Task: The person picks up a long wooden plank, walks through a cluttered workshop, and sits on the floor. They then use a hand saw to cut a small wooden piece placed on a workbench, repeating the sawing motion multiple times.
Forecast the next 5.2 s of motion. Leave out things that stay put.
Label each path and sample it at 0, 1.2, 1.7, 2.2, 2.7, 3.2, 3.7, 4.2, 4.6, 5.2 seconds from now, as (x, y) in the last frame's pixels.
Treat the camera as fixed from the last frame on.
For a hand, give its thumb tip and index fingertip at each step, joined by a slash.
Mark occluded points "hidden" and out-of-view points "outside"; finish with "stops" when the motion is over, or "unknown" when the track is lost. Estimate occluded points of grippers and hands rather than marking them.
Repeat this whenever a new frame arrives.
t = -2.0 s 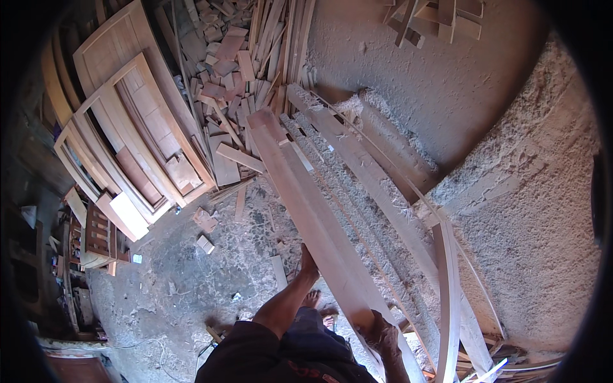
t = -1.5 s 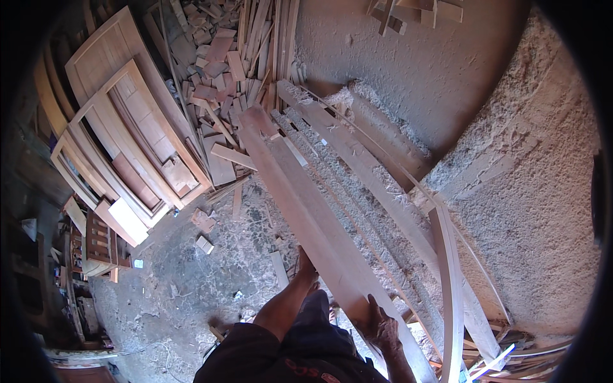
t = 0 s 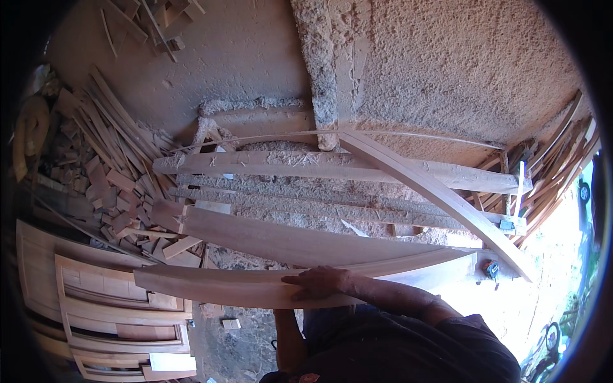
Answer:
bundle of long wooden planks: (287, 285) (268, 205) (239, 183) (246, 180) (260, 171) (268, 151) stops
long narrow wooden plank: (441, 196) (441, 196) (441, 196) (441, 196) (441, 196) (441, 196) (451, 211) (452, 224) (394, 230) (299, 188)
left hand: (264, 281)/(272, 270) (215, 237)/(222, 226) (219, 214)/(224, 204) (231, 202)/(237, 192) (234, 203)/(242, 194) (275, 194)/(271, 190) (399, 194)/(414, 168) (400, 212)/(412, 193) (317, 252)/(317, 227) (204, 253)/(197, 238)
right hand: (294, 299)/(286, 278) (188, 241)/(197, 233) (190, 197)/(205, 191) (204, 181)/(218, 178) (207, 176)/(217, 174) (367, 194)/(371, 172) (476, 244)/(480, 219) (487, 253)/(491, 235) (437, 232)/(439, 216) (292, 199)/(282, 188)

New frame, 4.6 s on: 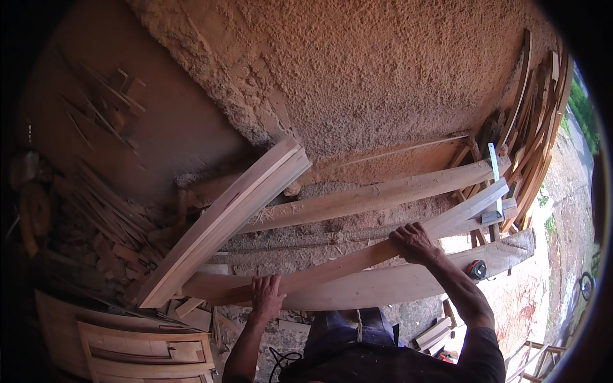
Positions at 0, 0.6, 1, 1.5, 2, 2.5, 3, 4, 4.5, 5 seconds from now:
long narrow wooden plank: (350, 263) (272, 243) (284, 236) (274, 199) stops
left hand: (285, 296)/(279, 275) (203, 308)/(195, 297) (203, 305)/(195, 291) (276, 288)/(273, 270) (384, 296)/(396, 273) (405, 300)/(421, 270) (402, 290)/(419, 262) (466, 359)/(464, 356) outside outside
right hand: (400, 253)/(395, 238) (261, 252)/(249, 245) (251, 258)/(242, 251) (327, 278)/(329, 262) outside (351, 372)/(349, 371) (360, 365)/(360, 365) (378, 370)/(377, 368) outside outside

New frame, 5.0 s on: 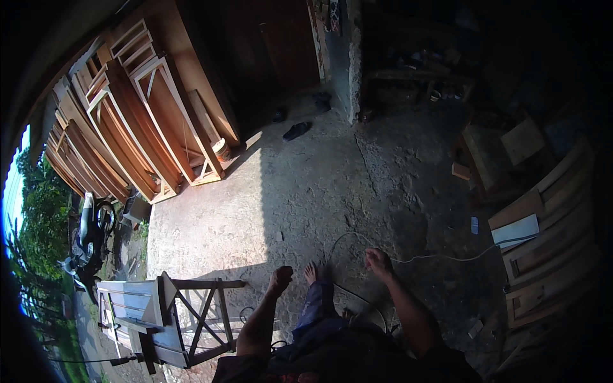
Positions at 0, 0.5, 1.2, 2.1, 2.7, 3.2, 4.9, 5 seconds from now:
hand saw with wooden handle: hidden hidden hidden (402, 68) (406, 44) (446, 94) (270, 316) (268, 317)
long white power cable: (421, 257) (460, 230) (460, 230) (460, 230) (460, 230) (460, 230) (428, 333) (426, 338)
left hand: (295, 275)/(294, 270) (274, 189)/(276, 191) (383, 116)/(382, 120) (393, 78)/(389, 75) (402, 66)/(399, 64) (440, 90)/(440, 99) (374, 359)/(373, 355) (374, 362)/(373, 357)
right hand: (371, 256)/(370, 252) (391, 279)/(391, 281) (414, 190)/(417, 192) (434, 136)/(433, 142) (401, 138)/(398, 144) (417, 91)/(427, 93) (273, 310)/(269, 312) (272, 311)/(267, 314)

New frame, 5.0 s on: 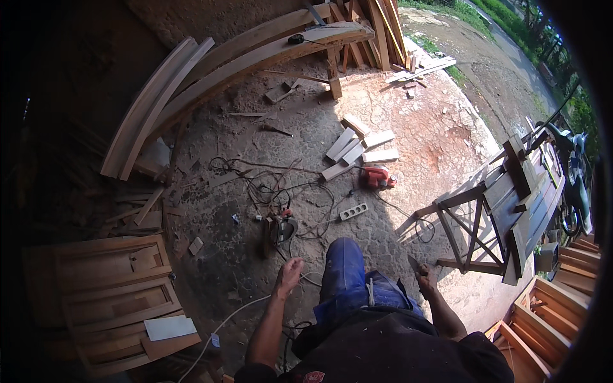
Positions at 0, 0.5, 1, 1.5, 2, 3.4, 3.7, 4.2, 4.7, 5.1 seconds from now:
black and orange tape measure: (296, 39) (296, 39) (296, 39) (296, 39) (298, 43) (220, 74) stops
hand saw with wooden handle: (417, 266) (410, 245) (408, 215) hidden hidden (385, 137) (392, 106) (397, 124) (393, 122) (393, 122)
long white power cable: (257, 302) (282, 268) hidden hidden hidden hidden hidden hidden hidden hidden
left hand: (301, 261)/(303, 260) (280, 211)/(282, 213) (291, 177)/(294, 181) (308, 69)/(302, 66) (299, 49)/(299, 40) (324, 146)/(321, 147) (333, 148)/(326, 145) (340, 150)/(338, 145) (346, 156)/(342, 143) (341, 146)/(338, 141)
right hand: (414, 275)/(418, 267) (409, 259)/(411, 256) (406, 235)/(409, 234) (393, 226)/(397, 227) (352, 194)/(359, 200) (349, 169)/(358, 160) (380, 149)/(382, 138) (392, 158)/(391, 150) (369, 140)/(386, 142) (344, 156)/(360, 162)

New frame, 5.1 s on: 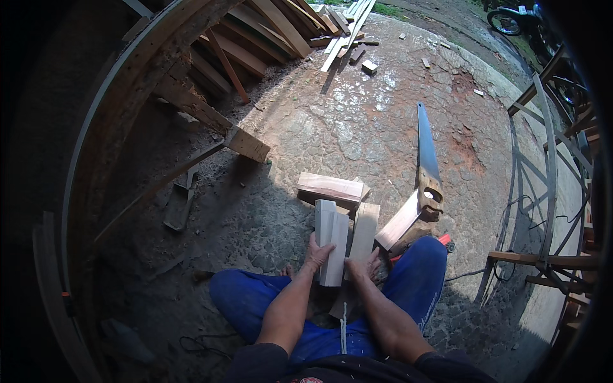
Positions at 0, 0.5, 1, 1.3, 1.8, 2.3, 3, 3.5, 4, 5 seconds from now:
stack of short wooden blocks: (343, 243) (353, 238) (367, 236) (371, 236) (370, 222) (314, 203) (58, 257) (57, 249) (56, 237) (56, 237)
stack of short slotted wooden blocks: (330, 188) (330, 188) (330, 188) (330, 188) (330, 188) (330, 188) (330, 188) (330, 188) (330, 188) (340, 214)
left hand: (333, 244)/(320, 232) (352, 235)/(347, 227) (365, 240)/(348, 233) (359, 236)/(358, 240) (362, 230)/(364, 231) (302, 227)/(311, 204) (53, 233)/(50, 237) (43, 231)/(50, 232) unknown
right hand: (348, 261)/(379, 248) (375, 234)/(356, 235) (381, 228)/(377, 233) (392, 226)/(392, 227) (375, 221)/(379, 210) (330, 225)/(333, 187) (55, 233)/(44, 209) (264, 184)/(261, 175) (399, 220)/(412, 205) (359, 208)/(331, 194)

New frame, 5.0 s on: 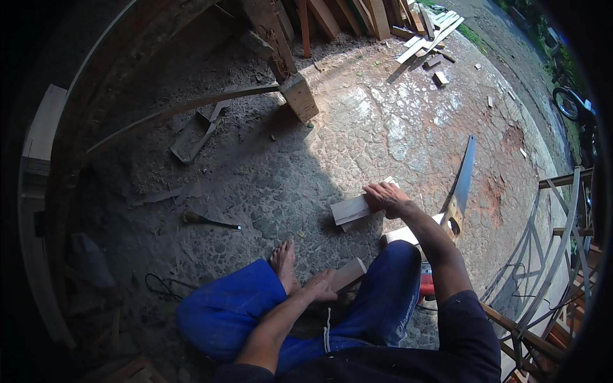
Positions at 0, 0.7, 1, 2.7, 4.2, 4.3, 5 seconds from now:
hand saw with wooden handle: (462, 187) (462, 187) (462, 187) (462, 187) (469, 194) (468, 203) hidden
stack of short slotted wooden blocks: (362, 206) (314, 159) (86, 59) (59, 102) stops
single short wooden block: (407, 233) hidden hidden (413, 218) (316, 115) outside (149, 18)
left hand: (335, 295)/(332, 268) (287, 199)/(257, 152) unknown
right hand: (384, 209)/(363, 184) (335, 200)/(341, 124) (46, 73)/(81, 39) (410, 213)/(424, 210) (466, 223)/(471, 213) (469, 235)/(475, 224) unknown

